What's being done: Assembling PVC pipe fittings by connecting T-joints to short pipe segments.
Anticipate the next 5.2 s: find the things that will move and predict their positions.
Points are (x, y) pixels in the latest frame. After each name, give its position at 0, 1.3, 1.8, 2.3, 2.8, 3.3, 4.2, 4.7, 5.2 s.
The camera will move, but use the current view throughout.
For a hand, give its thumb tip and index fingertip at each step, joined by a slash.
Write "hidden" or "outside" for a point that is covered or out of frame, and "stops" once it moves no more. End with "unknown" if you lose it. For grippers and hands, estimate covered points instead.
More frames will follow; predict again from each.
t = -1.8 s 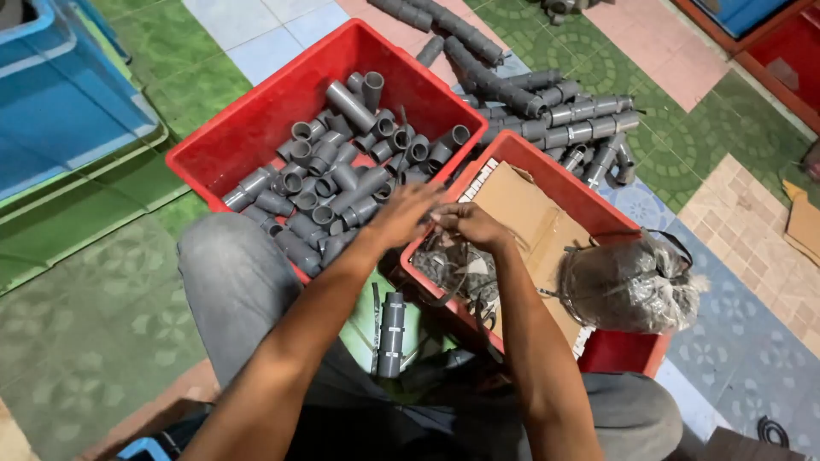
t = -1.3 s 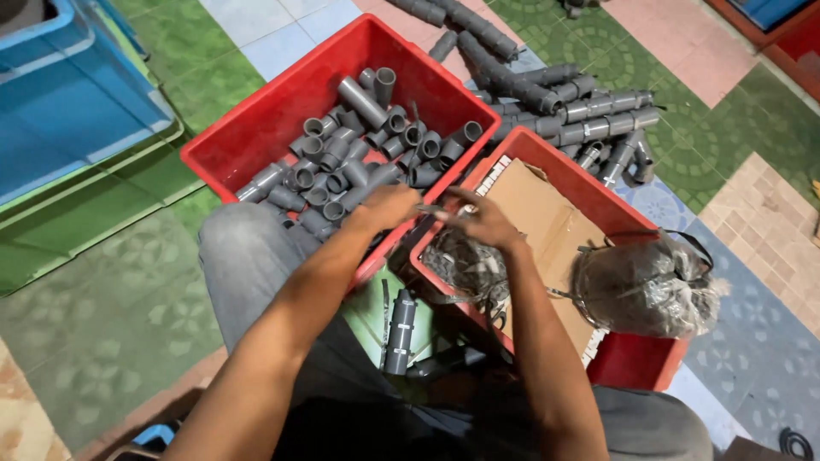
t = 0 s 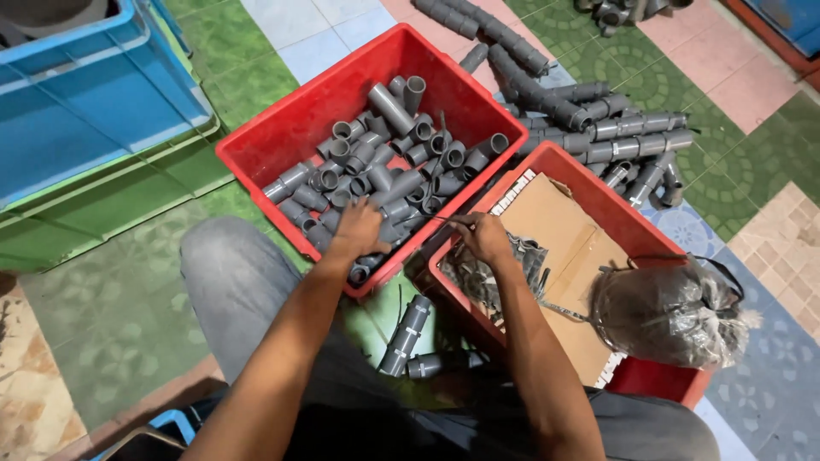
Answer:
long dark tying strap: (442, 219) (450, 239) (464, 200) (494, 214) (427, 237) (415, 235) (454, 204) (445, 215) (464, 230)
short gray PVC fitting: hidden hidden hidden hidden (391, 205) (385, 202) (404, 210) (429, 224) (427, 224)
left hand: (390, 252)/(375, 225) (450, 203)/(448, 199) (477, 194)/(474, 215) (393, 218)/(384, 219) (381, 214)/(375, 201) (386, 210)/(381, 206) (399, 234)/(397, 205) (423, 245)/(422, 213) (422, 239)/(429, 209)
right hand: (451, 224)/(448, 218) (447, 263)/(456, 272) (508, 161)/(488, 178) (521, 167)/(514, 166) (400, 196)/(402, 196) (386, 193)/(394, 201) (462, 216)/(466, 194) (439, 214)/(439, 204) (480, 240)/(475, 232)

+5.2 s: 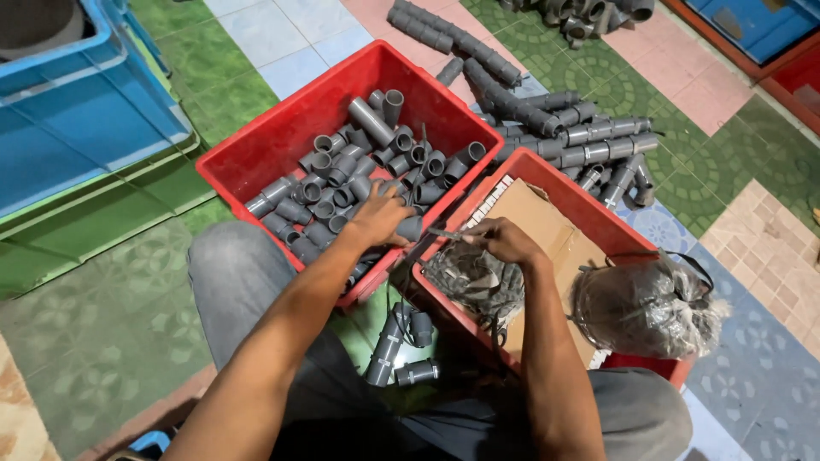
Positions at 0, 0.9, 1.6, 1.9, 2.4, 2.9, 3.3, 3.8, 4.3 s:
long dark tying strap: (446, 234) hidden (417, 233) (420, 233) (431, 240) (452, 211) (476, 212) (490, 214) (467, 212)
short gray PVC fitting: (409, 229) (437, 241) (442, 237) (445, 237) (431, 270) (416, 309) stops
left hand: (406, 245)/(412, 215) (418, 254)/(431, 230) (420, 230)/(421, 220) (425, 223)/(429, 223) (451, 183)/(448, 182) (455, 212)/(457, 226) (455, 254)/(451, 252) (469, 263)/(463, 264) (471, 223)/(468, 228)
right hand: (462, 243)/(456, 236) (427, 274)/(439, 235) (434, 265)/(449, 239) (431, 263)/(445, 243) (438, 239)/(441, 259) (452, 244)/(447, 234) (509, 192)/(496, 197) (519, 197)/(505, 200) (450, 270)/(453, 274)

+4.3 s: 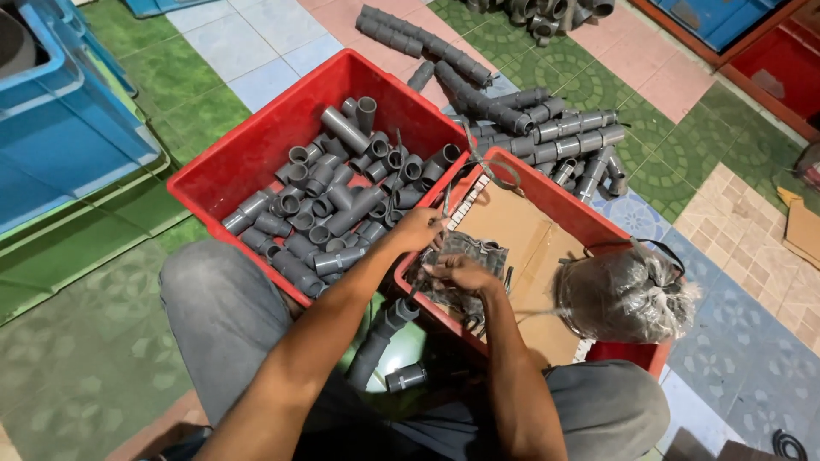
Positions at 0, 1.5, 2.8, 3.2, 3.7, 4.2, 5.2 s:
long dark tying strap: (446, 211) (509, 198) (509, 198) (509, 198) (499, 219) (492, 245) (490, 273)
short gray PVC fitting: hidden (333, 243) (349, 237) (372, 212) (453, 229) (452, 243) (450, 238)
left hand: (448, 222)/(446, 226) (308, 242)/(305, 241) (346, 240)/(339, 232) (377, 235)/(371, 210) (452, 248)/(451, 219) (442, 265)/(443, 236) (437, 257)/(445, 230)
right hand: (431, 268)/(434, 273) (344, 237)/(345, 228) (351, 258)/(349, 237) (366, 221)/(373, 205) (475, 247)/(482, 246) (497, 245)/(498, 244) (471, 224)/(470, 234)

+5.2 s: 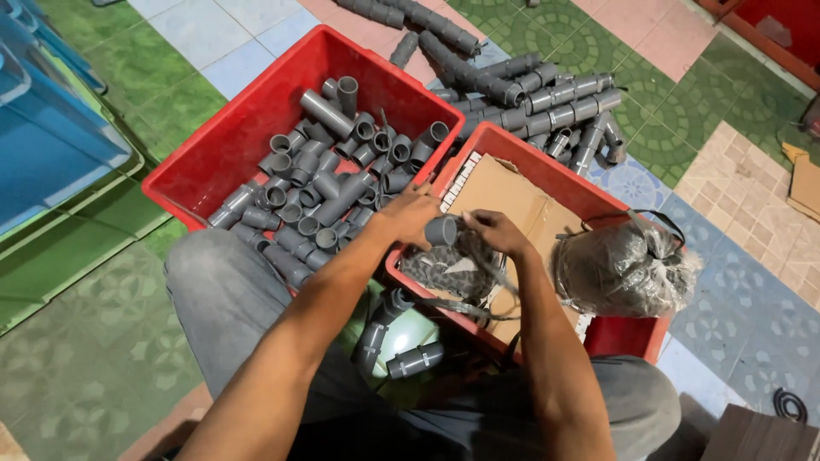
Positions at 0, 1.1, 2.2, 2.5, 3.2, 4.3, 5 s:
long dark tying strap: (484, 262) (462, 223) (457, 291) (457, 289) (448, 283) (437, 281) (445, 287)
short gray PVC fitting: (441, 230) (416, 222) (419, 218) (415, 218) (413, 231) (421, 225) (404, 211)
left hand: (428, 252)/(435, 222) (411, 242)/(413, 211) (414, 247)/(415, 211) (413, 245)/(415, 209) (418, 253)/(425, 214) (413, 253)/(422, 217) (399, 228)/(399, 218)
right hand: (461, 216)/(461, 225) (467, 222)/(463, 211) (445, 250)/(461, 219) (447, 251)/(458, 236) (437, 248)/(454, 226) (430, 256)/(433, 213) (437, 231)/(439, 217)

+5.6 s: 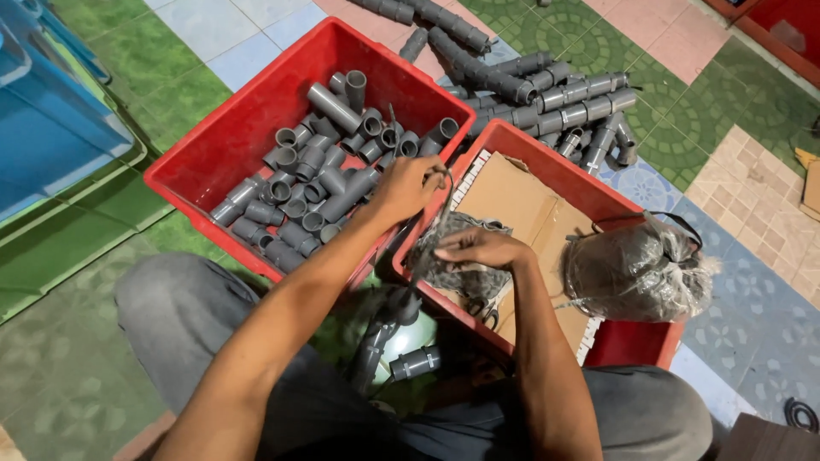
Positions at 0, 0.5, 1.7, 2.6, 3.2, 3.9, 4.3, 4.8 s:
long dark tying strap: (433, 230) (480, 205) (461, 243) (482, 217) (481, 227) stops
left hand: (445, 179)/(446, 181) (450, 270)/(444, 258) (453, 260)/(448, 271) (432, 253)/(428, 236) (316, 225)/(312, 227) (297, 221)/(299, 225) (307, 225)/(305, 230) (322, 241)/(316, 244)
right hand: (444, 256)/(432, 252) (526, 171)/(517, 185) (473, 206)/(453, 207) (463, 231)/(504, 209) (377, 203)/(380, 194) (345, 258)/(317, 227) (329, 232)/(321, 217) (325, 242)/(327, 234)

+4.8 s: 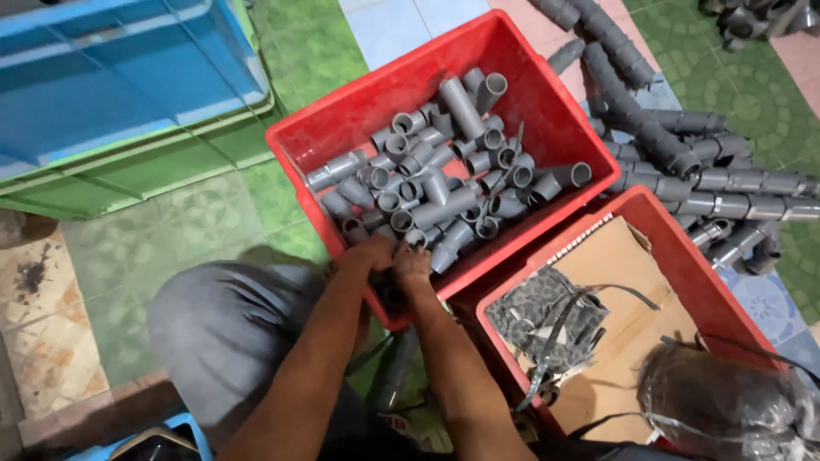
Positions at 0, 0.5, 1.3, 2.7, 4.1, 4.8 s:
long dark tying strap: (570, 305) (570, 305) (558, 316) (614, 394) (610, 338) hidden
short gray PVC fitting: hidden (417, 248) (552, 305) (539, 321) (552, 320) (570, 337)
left hand: (400, 256)/(392, 253) (406, 250)/(394, 246) (536, 321)/(551, 286) (524, 338)/(531, 301) (528, 330)/(543, 301) (519, 277)/(518, 274)
right hand: (403, 260)/(406, 248) (411, 262)/(428, 253) (564, 310)/(578, 315) (589, 341)/(585, 331) (531, 365)/(559, 302) (536, 373)/(549, 338)

